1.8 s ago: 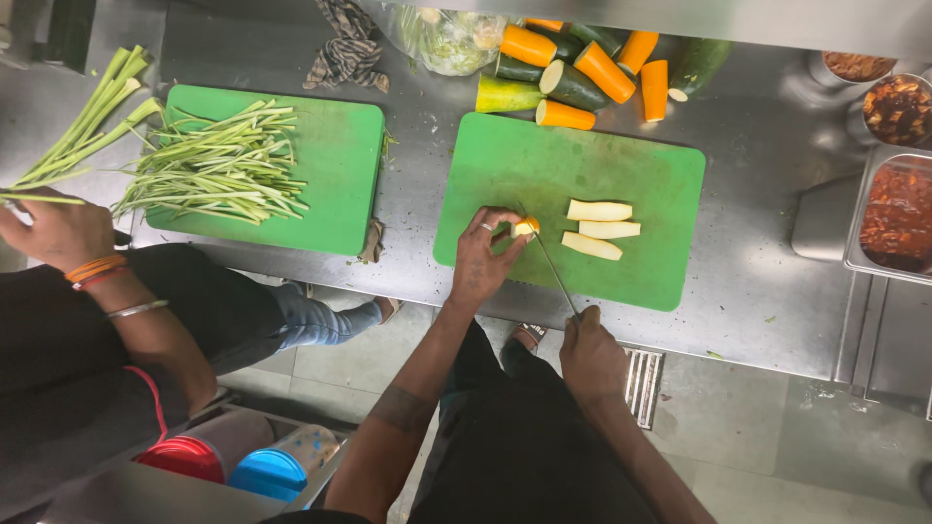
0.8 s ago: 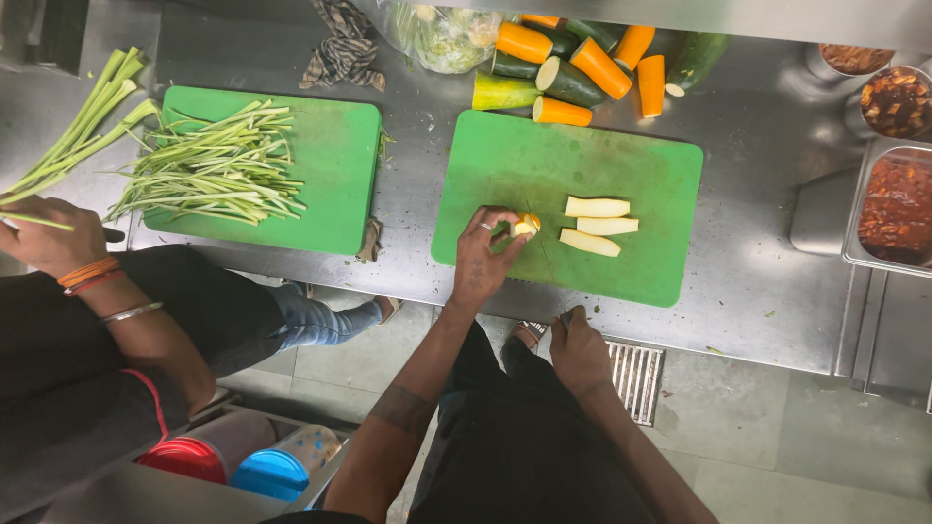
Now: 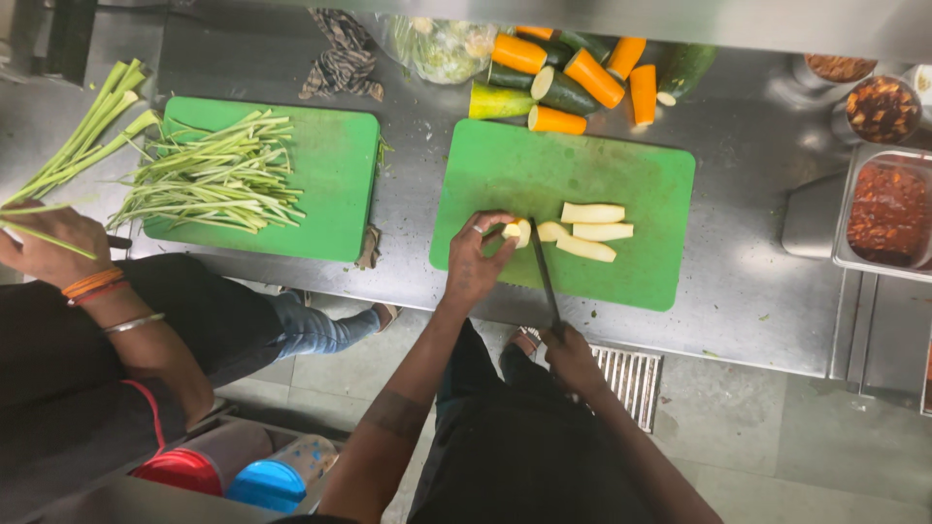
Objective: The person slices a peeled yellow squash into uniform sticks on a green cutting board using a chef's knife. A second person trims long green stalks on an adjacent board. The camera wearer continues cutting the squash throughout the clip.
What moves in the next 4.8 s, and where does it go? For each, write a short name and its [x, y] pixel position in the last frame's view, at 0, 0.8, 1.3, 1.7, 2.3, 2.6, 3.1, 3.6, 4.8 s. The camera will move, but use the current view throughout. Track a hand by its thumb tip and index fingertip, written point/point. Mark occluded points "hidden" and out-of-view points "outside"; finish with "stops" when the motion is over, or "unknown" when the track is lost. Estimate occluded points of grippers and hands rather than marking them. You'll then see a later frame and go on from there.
chef's knife: [548, 287] [553, 275] [552, 275] [555, 266] [548, 266] [552, 267] stops
right hand: [547, 334]/[551, 338] [575, 320]/[590, 321] [570, 318]/[594, 321] [573, 305]/[600, 316] [564, 310]/[586, 323] [571, 311]/[592, 325] [568, 308]/[589, 321] [571, 306]/[586, 315] [566, 320]/[570, 317]

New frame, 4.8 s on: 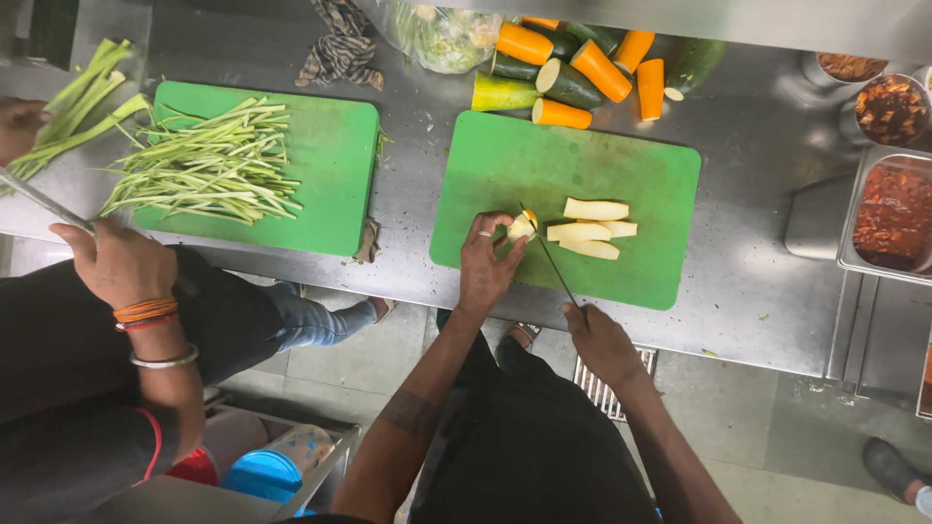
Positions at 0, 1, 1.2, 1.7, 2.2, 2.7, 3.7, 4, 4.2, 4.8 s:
chef's knife: [558, 272] [553, 289] [560, 293] [555, 292] [543, 263] [555, 259] [537, 256] stops
peeled yellow squash piece: [521, 226] [511, 230] [497, 243] [456, 218] [385, 138] stops
light green zucchini piece: [504, 93] [504, 93] [504, 93] [504, 93] [504, 93] [490, 86] [497, 222] stops
yellow squash slice: hidden [554, 206] [547, 187] stops
left hand: [524, 241]/[510, 221] [512, 243]/[495, 226] [492, 256]/[475, 234] [436, 216]/[425, 209] [483, 116]/[487, 64] [474, 121]/[468, 80] [497, 237]/[510, 191] [508, 235]/[508, 210] stops
right hand: [567, 321]/[571, 318] [571, 333]/[562, 359] [583, 335]/[575, 360] [573, 334]/[569, 358] [545, 307]/[542, 324] [549, 307]/[545, 324] [529, 311]/[535, 333] stops

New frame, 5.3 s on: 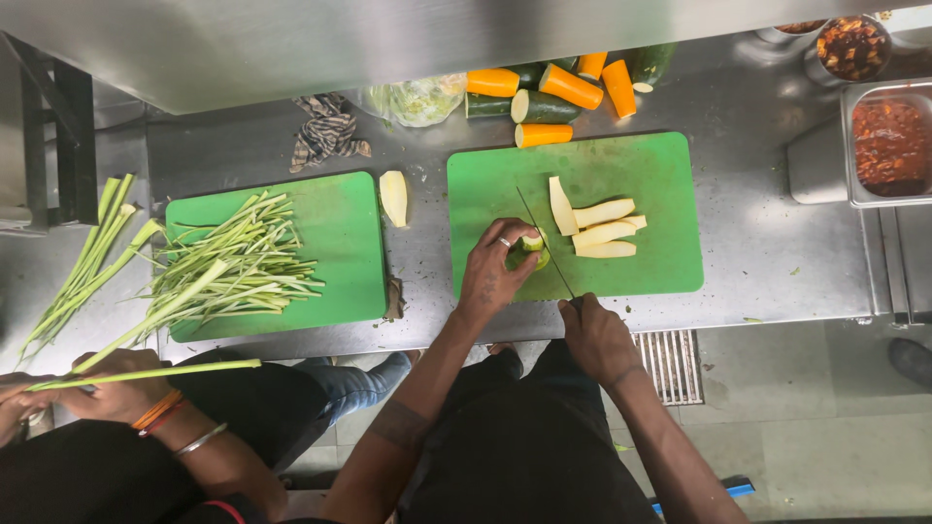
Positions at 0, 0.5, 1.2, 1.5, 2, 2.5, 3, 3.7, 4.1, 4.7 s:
chef's knife: [555, 262] [555, 274] [559, 276] [564, 288] [571, 295] [586, 275] [568, 282] [560, 280] [554, 274] [550, 282]
light green zucchini piece: [533, 250] [532, 249] [534, 245] [536, 246] [535, 249] [537, 242] [536, 238] stops
pale green zucchini slice: hidden hidden hidden hidden [576, 228] [601, 209] stops
left hand: [537, 257]/[531, 234] [534, 254]/[530, 233] [536, 253]/[531, 231] [537, 255]/[533, 232] [533, 255]/[533, 231] [542, 246]/[545, 231] [541, 244]/[543, 227] [543, 238]/[544, 222] stops
right hand: [569, 319]/[568, 306] [566, 319]/[582, 328] [569, 321]/[584, 332] [574, 330]/[592, 340] [577, 341]/[583, 347] [594, 331]/[602, 347] [580, 344]/[591, 348] [562, 333]/[573, 344] [553, 323]/[563, 335] [550, 330]/[564, 341]

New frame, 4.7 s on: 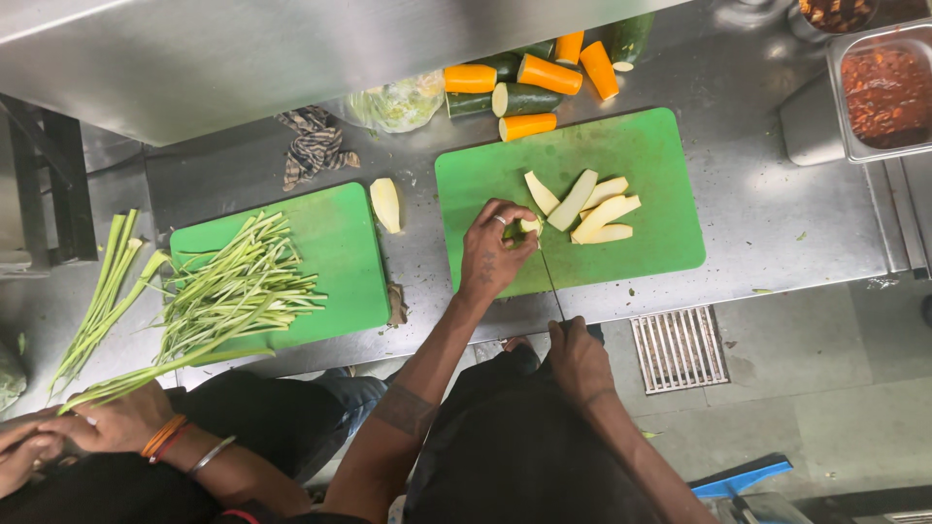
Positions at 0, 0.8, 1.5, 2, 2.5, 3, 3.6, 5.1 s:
chef's knife: [549, 277] [551, 279] [576, 268] [558, 273] [550, 260] [546, 261] [544, 270] [566, 266]
left hand: [534, 232]/[532, 217] [535, 232]/[532, 216] [531, 249]/[528, 231] [527, 241]/[524, 224] [526, 240]/[523, 223] [528, 239]/[523, 223] [528, 237]/[523, 220] [507, 247]/[512, 230]
right hand: [554, 325]/[569, 335] [557, 322]/[574, 331] [587, 320]/[593, 341] [570, 325]/[586, 334] [560, 308]/[575, 320] [553, 309]/[567, 319] [545, 316]/[556, 326] [583, 321]/[585, 339]

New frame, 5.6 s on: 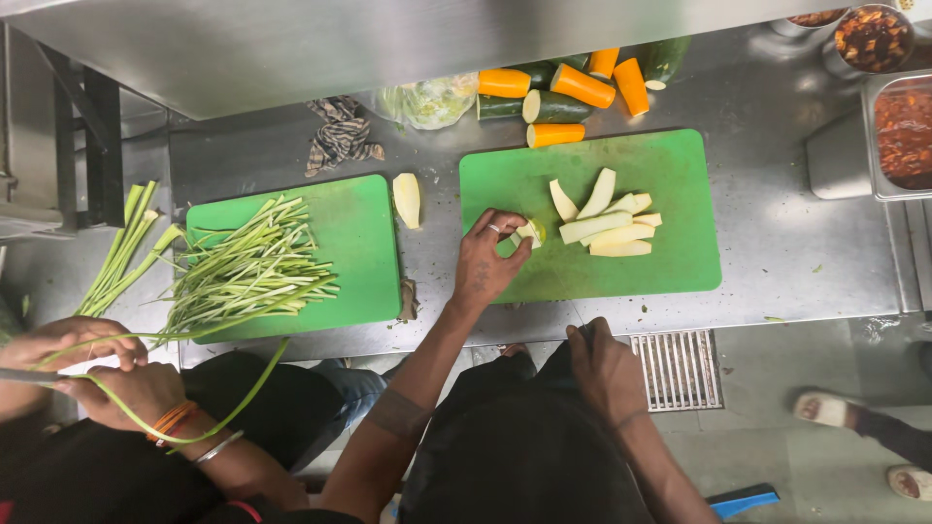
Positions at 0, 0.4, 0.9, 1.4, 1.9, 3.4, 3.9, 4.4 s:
chef's knife: [562, 281] [564, 282] [563, 273] [558, 266] [557, 270] [555, 275] [557, 278] [576, 261]
right hand: [572, 331]/[589, 341] [574, 331]/[595, 338] [574, 323]/[597, 330] [564, 317]/[584, 325] [560, 311]/[576, 319] [559, 315]/[577, 322] [559, 328]/[570, 335] [586, 328]/[581, 313]

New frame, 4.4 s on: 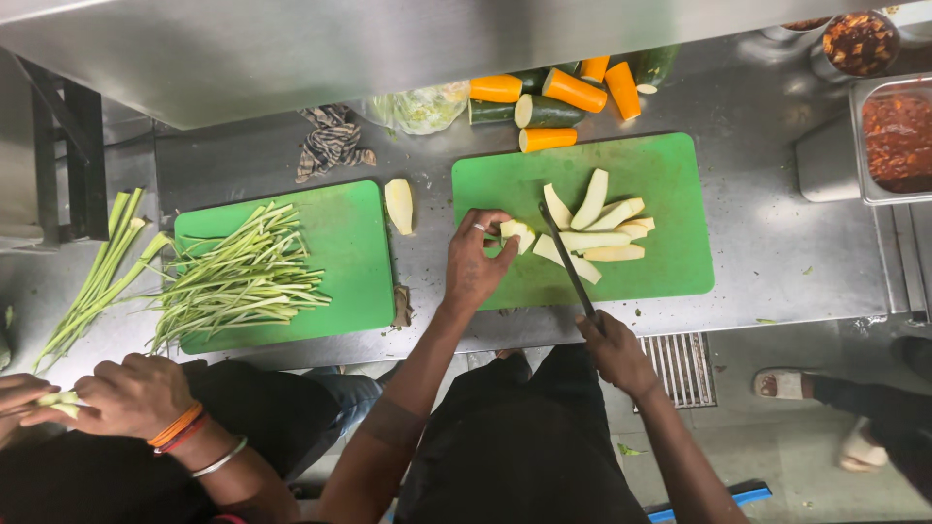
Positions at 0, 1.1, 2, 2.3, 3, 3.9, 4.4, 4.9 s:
chef's knife: [569, 266] [553, 279] [547, 286] [548, 282] [554, 281] [549, 285] [556, 279] [555, 287]
light green zucchini piece: [517, 236] [485, 225] [490, 229] [491, 226] [504, 228] [418, 195] [407, 190] [407, 190]
clear plastic bag of dark green vegetables: hidden hidden [506, 108] [506, 108] [506, 108] [506, 108] [506, 121] [448, 148]
left hand: [516, 238]/[506, 216] [514, 235]/[505, 215] [517, 240]/[507, 221] [515, 237]/[505, 217] [510, 240]/[501, 222] [393, 218]/[390, 217] [472, 84]/[466, 110] [388, 149]/[392, 140]
right hand: [580, 333]/[574, 318] [559, 323]/[578, 327] [560, 103]/[556, 97] [539, 115]/[580, 71] [561, 332]/[564, 351] [558, 337]/[563, 355] [583, 340]/[583, 334] [579, 332]/[588, 347]

